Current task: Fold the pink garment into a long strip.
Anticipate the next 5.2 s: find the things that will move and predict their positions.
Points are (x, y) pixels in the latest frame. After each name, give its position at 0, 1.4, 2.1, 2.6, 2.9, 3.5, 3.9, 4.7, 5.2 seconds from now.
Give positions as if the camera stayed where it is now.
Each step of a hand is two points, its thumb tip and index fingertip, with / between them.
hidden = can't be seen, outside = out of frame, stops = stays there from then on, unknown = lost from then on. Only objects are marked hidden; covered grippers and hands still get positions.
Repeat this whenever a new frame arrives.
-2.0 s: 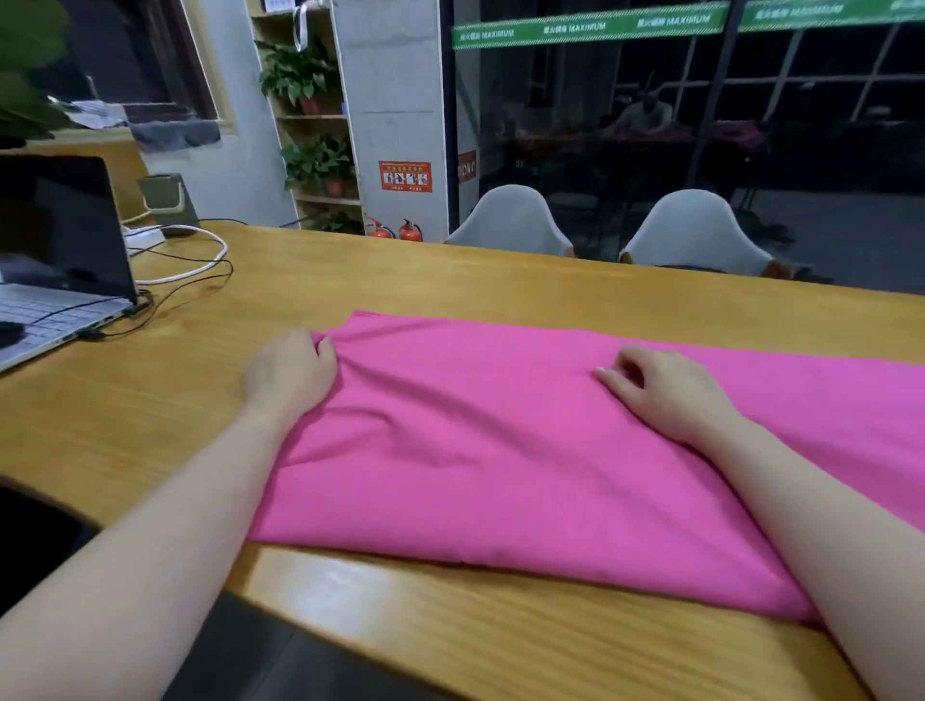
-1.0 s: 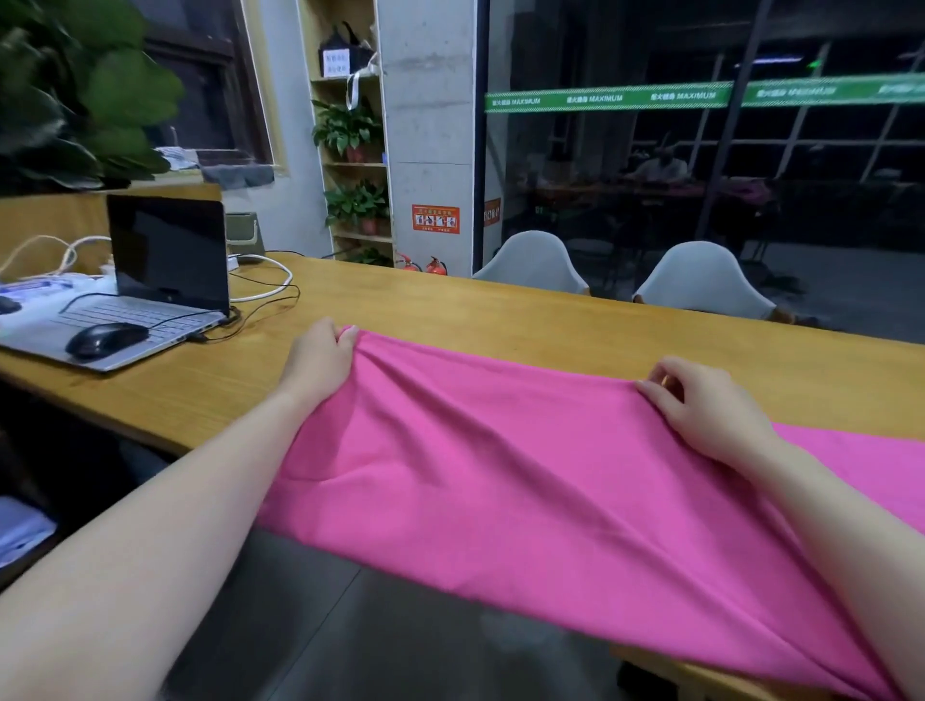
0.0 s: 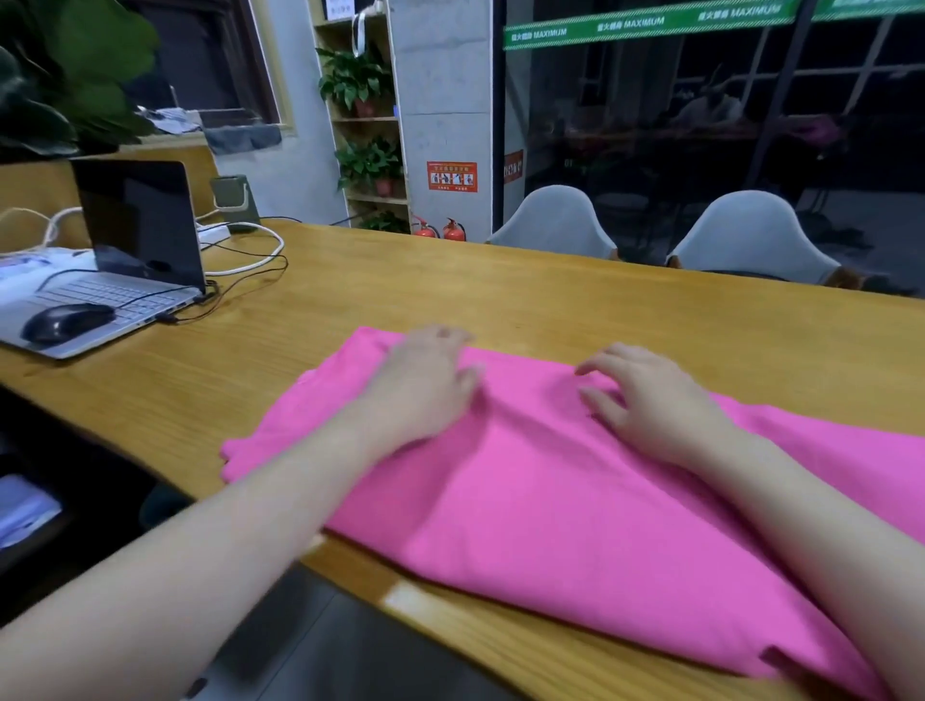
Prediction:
pink garment: (607, 506) (581, 505) (591, 501) (506, 484) (475, 473) (467, 483) (485, 472) (597, 506) (630, 511)
left hand: (478, 368)/(465, 337) (263, 404)/(265, 426) (247, 390)/(199, 451) (289, 424)/(300, 411) (282, 429)/(265, 427) (218, 443)/(198, 448) (225, 411)/(200, 410) (451, 379)/(451, 356) (443, 401)/(434, 365)
right hand: (578, 394)/(579, 378) (545, 447)/(536, 394) (519, 413)/(533, 407) (379, 350)/(392, 342) (397, 324)/(403, 334) (386, 336)/(410, 342) (410, 332)/(417, 335) (561, 391)/(557, 380) (741, 452)/(733, 425)

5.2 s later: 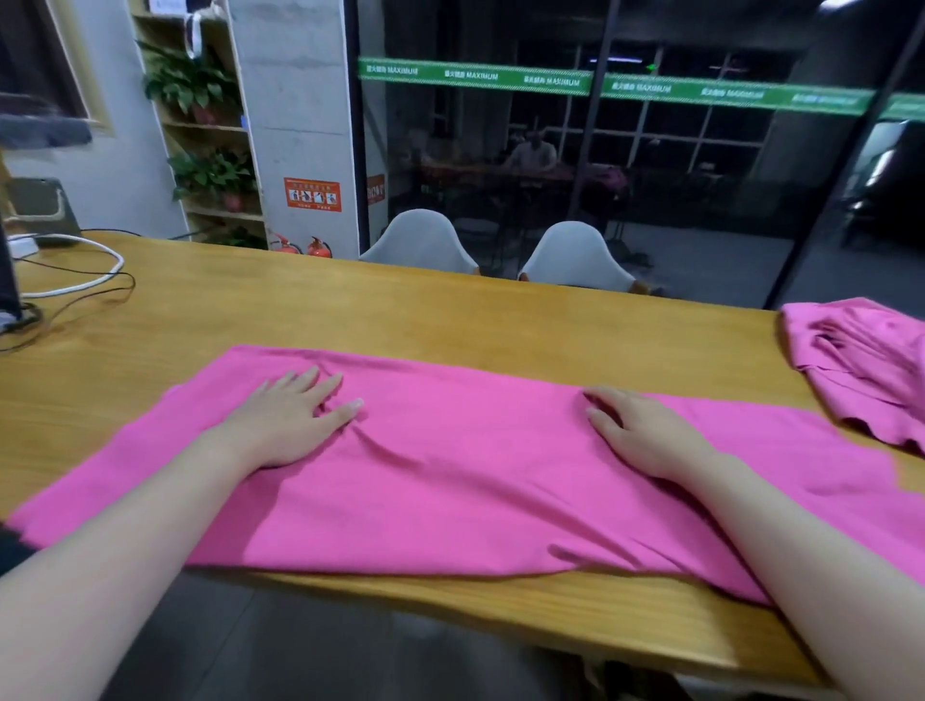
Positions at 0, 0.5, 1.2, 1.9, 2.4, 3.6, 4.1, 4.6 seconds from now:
pink garment: (520, 470) (472, 444) (631, 456) (720, 497) (754, 511) (744, 526) (742, 530) (732, 538)
left hand: (358, 399)/(337, 373) (644, 475)/(638, 435) (853, 534)/(790, 509) (823, 357)/(807, 375) (787, 394)/(746, 406) (828, 408)/(814, 413) (846, 412)/(831, 418) (866, 420)/(840, 423)
right hand: (590, 410)/(583, 393) (859, 509)/(852, 492) (921, 496)/(918, 516) outside/(907, 530) outside outside outside outside

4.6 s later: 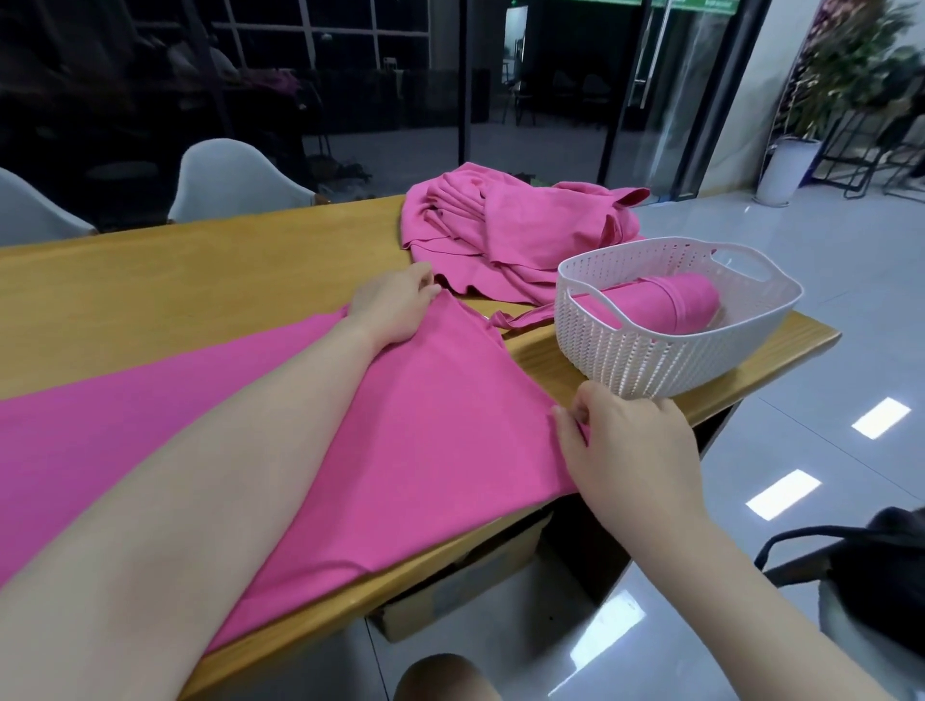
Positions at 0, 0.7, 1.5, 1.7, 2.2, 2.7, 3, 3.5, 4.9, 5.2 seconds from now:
pink garment: (325, 463) (144, 498) (104, 526) (88, 532) (107, 516) outside outside outside (60, 473) (55, 483)
left hand: (434, 283)/(422, 292) (250, 322)/(228, 355) (222, 329)/(210, 349) (113, 365)/(122, 367) (40, 380)/(34, 392) (10, 654)/outside outside/(18, 663) outside outside outside
right hand: (561, 415)/(588, 438) (337, 473)/(338, 427) (271, 629)/(258, 501) (296, 609)/(276, 507) (258, 411)/(265, 374) (165, 486)/(155, 437) (164, 520)/(168, 443) (262, 667)/(232, 525) (378, 314)/(395, 316) (383, 318)/(395, 319)

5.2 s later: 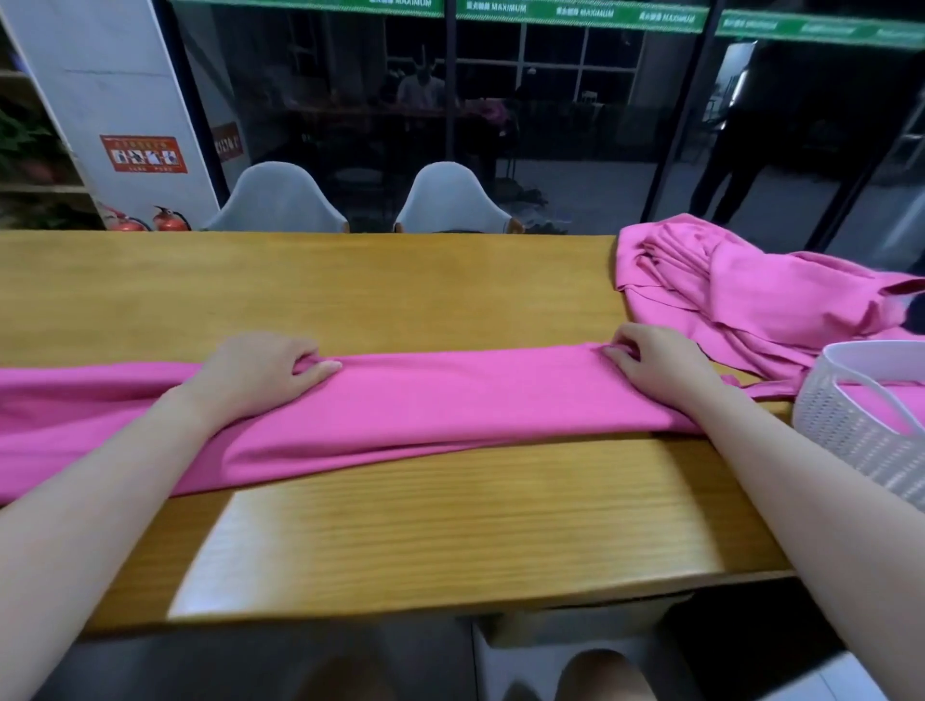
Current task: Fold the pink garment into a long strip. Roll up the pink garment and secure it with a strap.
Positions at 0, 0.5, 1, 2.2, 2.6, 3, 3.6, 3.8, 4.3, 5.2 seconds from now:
pink garment: (361, 412) (382, 396) (360, 404) (374, 399) (365, 406) (336, 415) (312, 410) (301, 409) (364, 403) (409, 374)
left hand: (338, 364)/(292, 371) (499, 414)/(502, 366) (461, 386)/(459, 360) (159, 362)/(112, 385) (182, 369)/(186, 363) (111, 424)/(64, 389) (142, 443)/(120, 403) (58, 456)/outside (197, 427)/(157, 413) (334, 330)/(330, 328)
right hand: (607, 352)/(615, 355) (577, 392)/(572, 355) (486, 360)/(492, 332) (230, 431)/(242, 383) (221, 472)/(242, 375) (226, 479)/(243, 370) (222, 472)/(237, 372) (226, 471)/(236, 372) (260, 423)/(276, 383) (449, 394)/(429, 360)

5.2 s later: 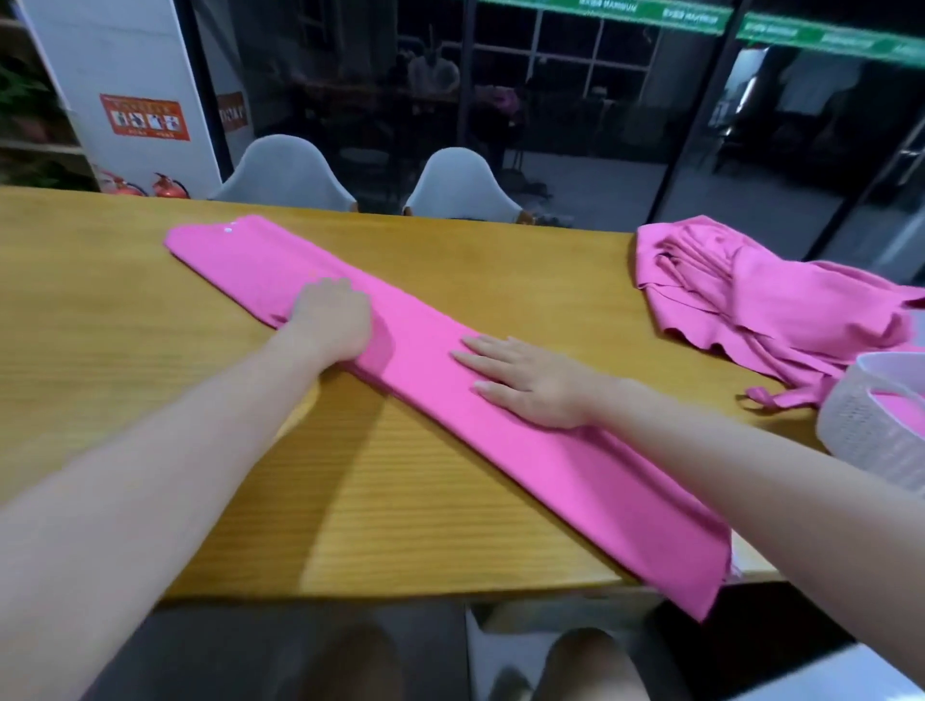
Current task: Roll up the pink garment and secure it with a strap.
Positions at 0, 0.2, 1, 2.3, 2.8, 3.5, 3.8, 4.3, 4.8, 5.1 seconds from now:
pink garment: (434, 361) (452, 382) (430, 392) (429, 344) (432, 345) (427, 336) (426, 330) (431, 333) (429, 323) (430, 319)
left hand: (358, 312)/(353, 309) (441, 356)/(404, 334) (434, 355)/(413, 323) (404, 426)/(397, 425) (380, 403)/(396, 392) (396, 364)/(361, 392) (386, 356)/(354, 382) (398, 397)/(389, 382) (389, 330)/(368, 364) (392, 338)/(384, 344)
right hand: (477, 383)/(456, 348) (496, 399)/(476, 363) (437, 435)/(440, 376) (466, 400)/(501, 414) (484, 407)/(488, 408) (482, 383)/(488, 388) (480, 372)/(482, 387) (478, 365)/(481, 371) (471, 344)/(489, 364) (469, 341)/(473, 340)

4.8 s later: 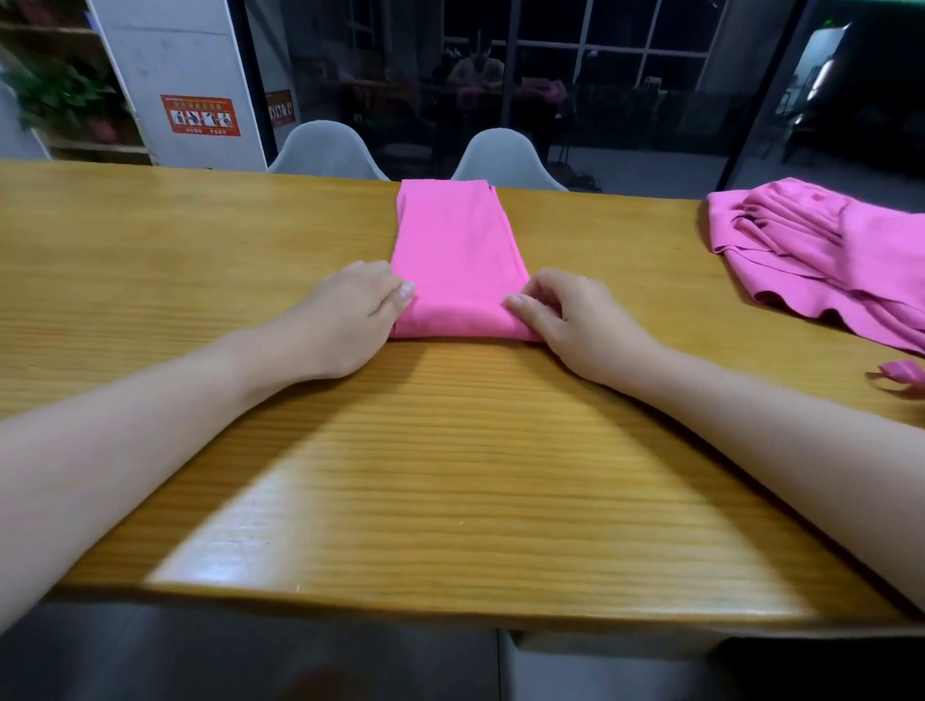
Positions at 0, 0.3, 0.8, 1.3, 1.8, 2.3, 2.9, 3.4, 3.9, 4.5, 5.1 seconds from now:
pink garment: (457, 272) (458, 267) (457, 261) (449, 325) (441, 360) (429, 328) (423, 304) (416, 290) (414, 284) (418, 269) (424, 267)
left hand: (408, 280)/(383, 319) (411, 287)/(402, 296) (433, 298)/(417, 301) (396, 374)/(366, 425) (374, 417)/(362, 430) (379, 350)/(354, 409) (424, 330)/(383, 367) (411, 308)/(395, 340) (412, 341)/(405, 326) (407, 292)/(394, 319) (381, 264)/(366, 295)
right hand: (508, 299)/(529, 325) (505, 295)/(511, 295) (501, 284)/(505, 307) (510, 381)/(562, 432) (506, 448)/(500, 445) (491, 420)/(500, 422) (449, 377)/(467, 373) (453, 347)/(478, 349) (456, 327)/(474, 330) (460, 303)/(474, 302) (475, 289)/(480, 286)

